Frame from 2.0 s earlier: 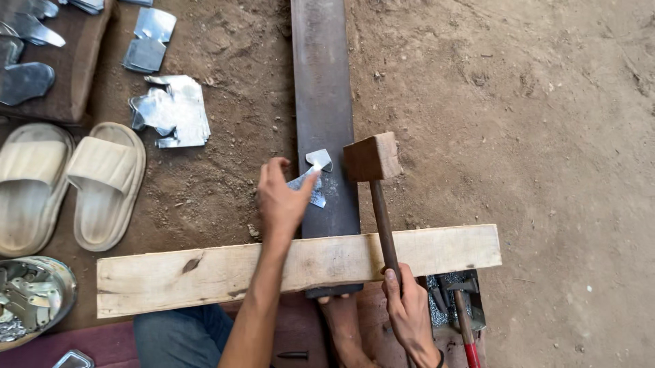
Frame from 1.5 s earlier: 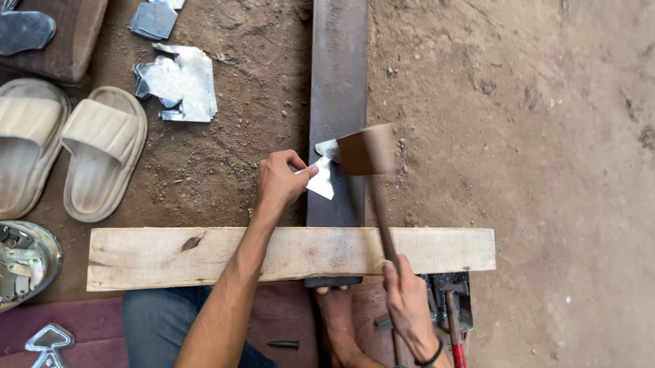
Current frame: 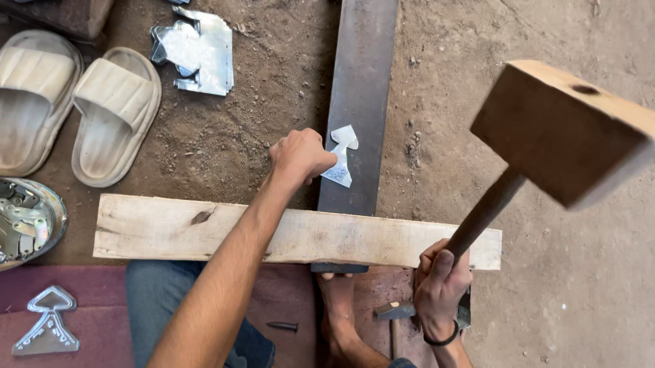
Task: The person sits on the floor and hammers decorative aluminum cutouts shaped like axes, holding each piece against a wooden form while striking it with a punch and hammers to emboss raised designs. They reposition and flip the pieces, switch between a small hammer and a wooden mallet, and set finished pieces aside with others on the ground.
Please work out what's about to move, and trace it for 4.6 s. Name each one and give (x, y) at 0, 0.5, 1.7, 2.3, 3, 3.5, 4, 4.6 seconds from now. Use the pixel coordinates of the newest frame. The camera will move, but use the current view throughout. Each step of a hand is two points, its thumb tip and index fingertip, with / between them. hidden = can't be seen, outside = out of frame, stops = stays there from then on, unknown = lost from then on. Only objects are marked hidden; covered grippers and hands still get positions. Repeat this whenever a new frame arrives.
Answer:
axe-shaped aluminum cutout: (340, 158) (340, 158) (340, 159) (338, 165) (335, 174) (336, 173) (337, 174) (322, 152)
wooden mallet: (522, 174) (421, 157) (394, 205) (412, 214) (402, 208) (527, 202) (433, 205) (444, 184)
left hand: (317, 160)/(316, 163) (320, 160)/(317, 157) (325, 165)/(315, 163) (324, 173)/(314, 172) (323, 185)/(312, 184) (320, 187)/(312, 186) (321, 188)/(313, 187) (313, 151)/(301, 146)
right hand: (442, 249)/(423, 250) (419, 236)/(408, 248) (409, 266)/(393, 287) (417, 278)/(412, 281) (413, 272)/(420, 275) (468, 269)/(442, 272) (413, 261)/(415, 259) (426, 254)/(422, 256)

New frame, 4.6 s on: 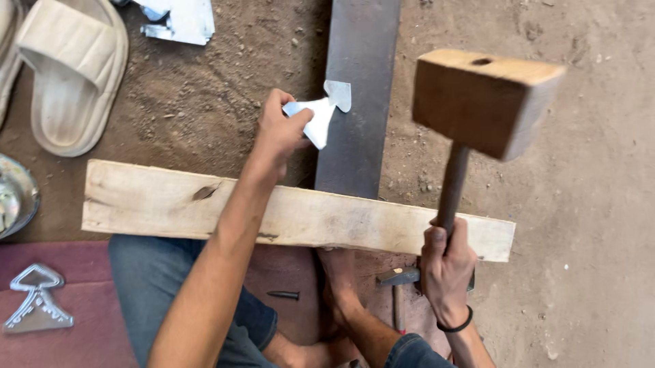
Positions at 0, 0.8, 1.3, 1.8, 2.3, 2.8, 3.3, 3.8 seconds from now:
axe-shaped aluminum cutout: (321, 111) (335, 128) (338, 128) (340, 130) (341, 132) stops
wooden mallet: (462, 148) (525, 176) (484, 168) (505, 136) (421, 145) (522, 141) (386, 112) (526, 212)
left hand: (311, 110)/(297, 105) (309, 123)/(311, 111) (318, 125)/(314, 111) (320, 124)/(316, 115) (320, 128)/(316, 121) (324, 129)/(316, 120) (318, 132)/(313, 125) (320, 130)/(312, 124)
right hand: (438, 226)/(431, 228) (442, 245)/(422, 247) (427, 240)/(421, 245) (447, 240)/(434, 235) (439, 226)/(433, 228) (454, 220)/(442, 225) (416, 195)/(427, 208) (461, 257)/(449, 254)

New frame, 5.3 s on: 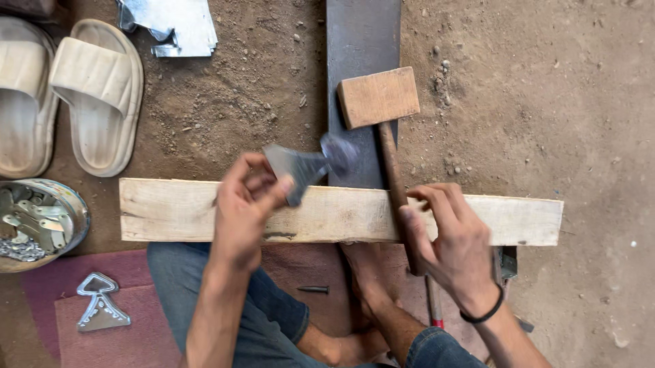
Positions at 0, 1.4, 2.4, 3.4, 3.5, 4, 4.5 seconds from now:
axe-shaped aluminum cutout: (310, 165) (332, 128) (347, 139) (346, 143) (347, 141) (343, 143) (354, 161)
steel hammer with red-ended wooden handle: (434, 298) (434, 298) (459, 266) (393, 171) (404, 182) (380, 165) (423, 296)
left hand: (294, 179)/(283, 162) (321, 138)/(308, 121) (325, 147)/(315, 145) (326, 148)/(318, 147) (326, 148)/(318, 145) (326, 147)/(317, 145) (324, 178)/(320, 175)
right hand: (409, 209)/(412, 197) (344, 248)/(347, 236) (439, 277)/(432, 285) (415, 230)/(411, 242) (419, 235)/(410, 244) (409, 227)/(405, 237) (422, 312)/(432, 305)

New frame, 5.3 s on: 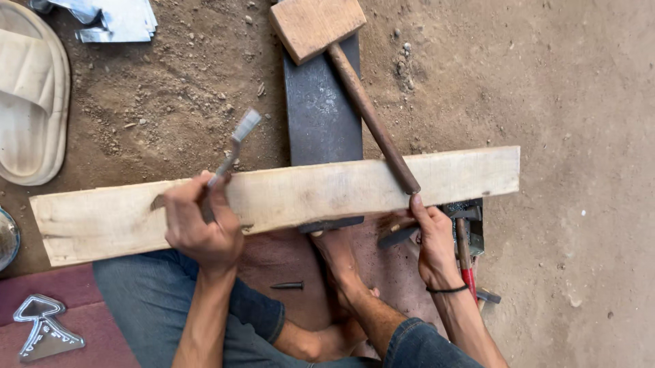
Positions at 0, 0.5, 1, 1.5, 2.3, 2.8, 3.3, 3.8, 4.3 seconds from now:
axe-shaped aluminum cutout: (231, 155) (344, 203) (345, 220) (334, 186) (336, 196) (332, 172) (328, 176) (331, 172) (326, 188)
steel hammer with red-ended wooden handle: (404, 236) (404, 236) (404, 236) (404, 236) (404, 236) (404, 236) (404, 236) (404, 236) (412, 256)
left hand: (224, 186)/(215, 186) (298, 214)/(299, 208) (329, 237)/(326, 225) (327, 204)/(323, 194) (315, 205)/(322, 180) (311, 186)/(319, 181) (322, 166)/(312, 138) (320, 170)/(320, 141) (298, 285)/(308, 264)
right hand: (418, 203)/(407, 217) (431, 208)/(410, 208) (370, 189)/(352, 204) (348, 197)/(356, 172) (356, 203)/(348, 185) (333, 192)/(338, 168) (331, 185)/(348, 161) (336, 185)/(356, 165) (382, 234)/(390, 229)

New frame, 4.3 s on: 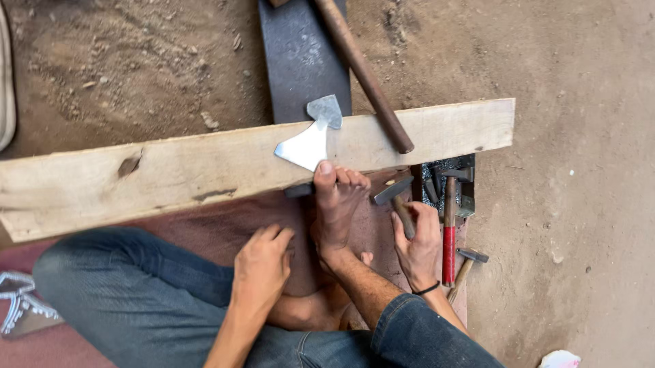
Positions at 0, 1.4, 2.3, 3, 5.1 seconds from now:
steel hammer with red-ended wooden handle: (404, 218) (382, 185) (542, 243) (412, 147) (510, 184)
small dark steel punch: hidden (331, 93) (342, 113) (339, 114) (357, 121)
left hand: (288, 250)/(297, 229) (328, 109)/(337, 94) (331, 121)/(346, 100) (331, 122)/(346, 105) (336, 134)/(344, 124)
right hand: (373, 196)/(381, 190) (371, 213)/(386, 173) (507, 252)/(472, 228) (413, 206)/(401, 213) (433, 212)/(425, 225)

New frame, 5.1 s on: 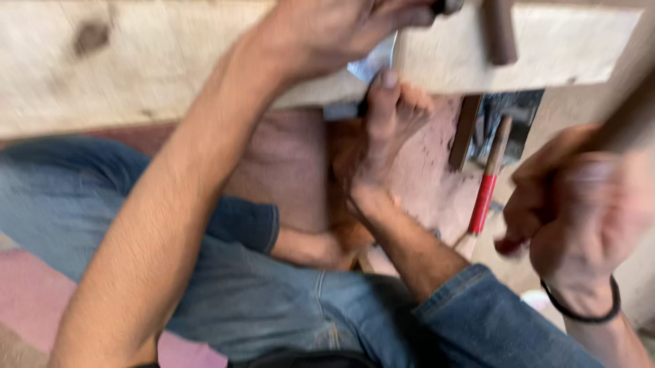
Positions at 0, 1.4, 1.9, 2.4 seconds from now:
steel hammer with red-ended wooden handle: (619, 128) (586, 99) (537, 94) (551, 119)
small dark steel punch: (440, 7) (442, 15) (442, 19) (430, 26)
left hand: (412, 21)/(425, 6) (419, 31)/(423, 21) (415, 30)/(423, 29) (397, 37)/(407, 24)
right hand: (566, 153)/(525, 170) (547, 165)/(512, 170) (522, 168)/(502, 175) (522, 186)/(495, 193)

